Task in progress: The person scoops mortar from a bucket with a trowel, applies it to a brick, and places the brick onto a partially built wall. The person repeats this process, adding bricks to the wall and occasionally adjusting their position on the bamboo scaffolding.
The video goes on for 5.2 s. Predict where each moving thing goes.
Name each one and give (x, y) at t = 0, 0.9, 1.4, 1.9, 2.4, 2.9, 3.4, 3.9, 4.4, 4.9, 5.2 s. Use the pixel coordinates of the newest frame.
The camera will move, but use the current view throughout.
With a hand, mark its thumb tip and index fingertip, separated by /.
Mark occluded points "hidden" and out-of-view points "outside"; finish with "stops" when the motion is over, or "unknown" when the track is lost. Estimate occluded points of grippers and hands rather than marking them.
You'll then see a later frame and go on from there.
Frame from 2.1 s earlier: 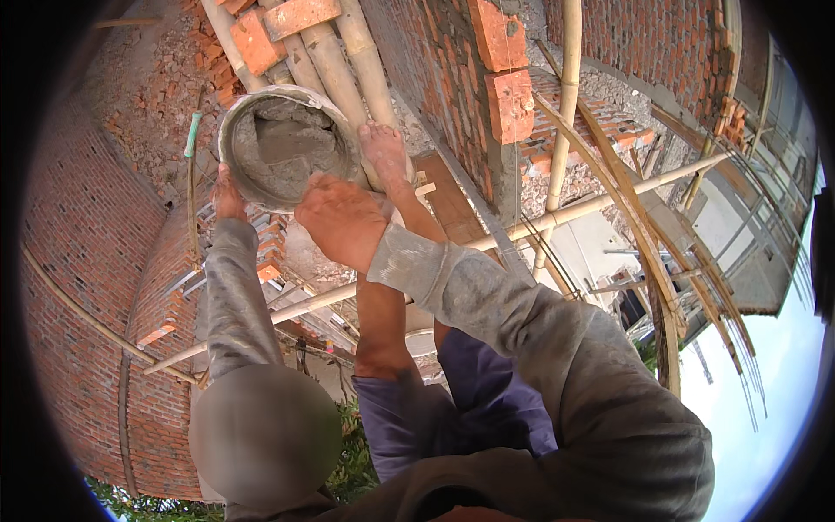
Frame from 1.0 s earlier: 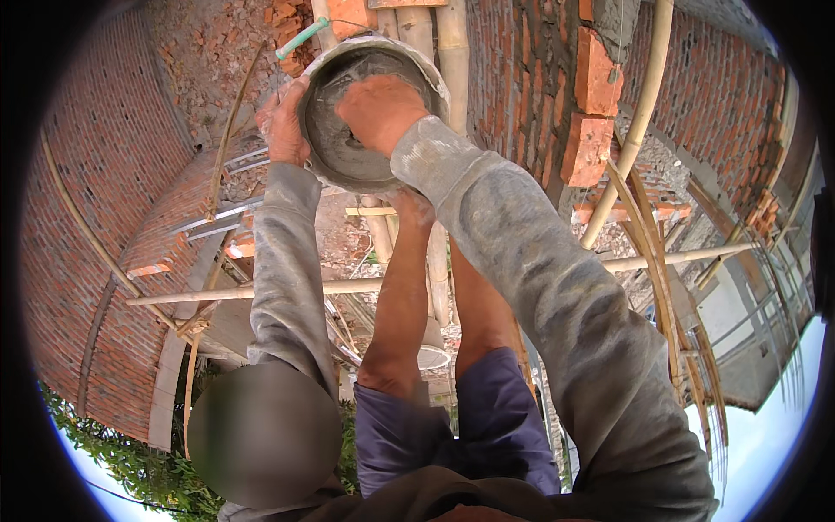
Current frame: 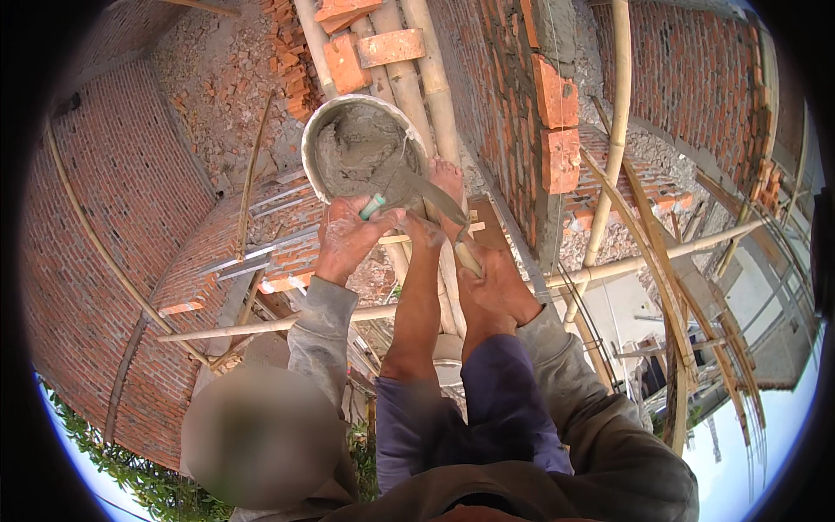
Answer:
white bucket of mortar with green handle grip: (365, 154) (414, 135) (414, 135) (414, 135) (407, 137) (407, 136) (416, 135) (408, 136) (416, 135) stops
steel trowel with wooden handle: (428, 198) (465, 150) (426, 133) (471, 150) (461, 134) (447, 138) (476, 132) (458, 132) (430, 173) (473, 166) (439, 141)
left hand: (394, 211)/(383, 221) (293, 127)/(298, 133) (332, 123)/(345, 126) (331, 135)/(341, 129) (376, 184)/(377, 177) (401, 198)/(408, 184) (429, 193)/(431, 181) (428, 194)/(416, 180) (426, 196)/(428, 185) (421, 198)/(398, 179) (417, 195)/(403, 180)
right hand: (467, 274)/(465, 231) (475, 214)/(476, 209) (414, 192)/(414, 184) (462, 188)/(462, 185) (440, 165)/(450, 158) (426, 206)/(436, 202) (469, 182)/(479, 175) (482, 214)/(485, 196) (445, 233)/(447, 215) (510, 228)/(513, 216) (441, 179)/(450, 179)

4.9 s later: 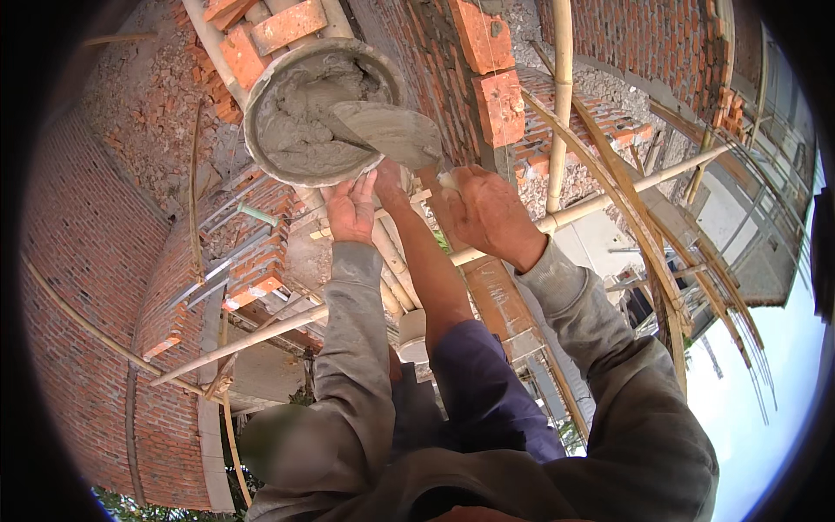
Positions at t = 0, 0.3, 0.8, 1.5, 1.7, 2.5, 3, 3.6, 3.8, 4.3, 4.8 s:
steel trowel with wooden handle: (394, 134) (355, 114) (351, 117) (359, 107) (342, 107) (452, 215) (530, 203) (550, 168) (535, 184) (528, 204) (536, 224)
left hand: (351, 180)/(324, 165) (347, 178)/(330, 165) (352, 179)/(335, 166) (348, 177)/(348, 163) (344, 177)/(346, 170) (307, 171)/(314, 164) (299, 164)/(299, 159) (296, 163)/(298, 159) (294, 162)/(300, 158) (299, 163)/(300, 159) (314, 175)/(311, 170)
right hand: (451, 198)/(453, 183) (365, 157)/(376, 154) (414, 178)/(412, 153) (396, 161)/(403, 151) (368, 153)/(375, 146) (513, 259)/(507, 247) (548, 254)/(550, 247) (557, 212)/(554, 207) (546, 189)/(541, 189) (535, 256)/(533, 254) (597, 257)/(594, 254)

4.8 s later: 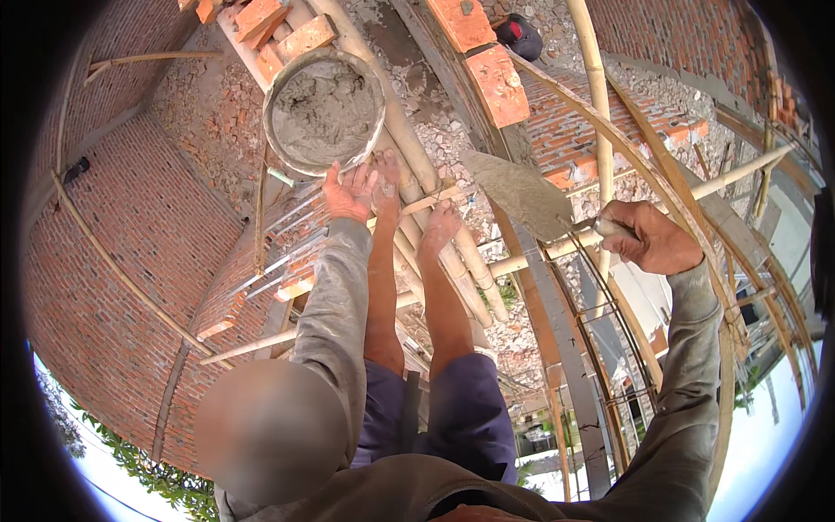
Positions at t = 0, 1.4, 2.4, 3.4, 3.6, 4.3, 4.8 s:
steel trowel with wooden handle: (528, 197) (353, 124) (340, 118) (571, 226) stops
left hand: (332, 165)/(338, 165) (446, 265)/(441, 258) (444, 239)/(443, 234) (436, 235)/(432, 226) stops
right hand: (608, 237)/(608, 234) (396, 156)/(402, 141) (383, 139)/(386, 131) (593, 274)/(595, 272) (579, 280)/(582, 275) (587, 274)/(589, 273) (589, 258)/(585, 271)

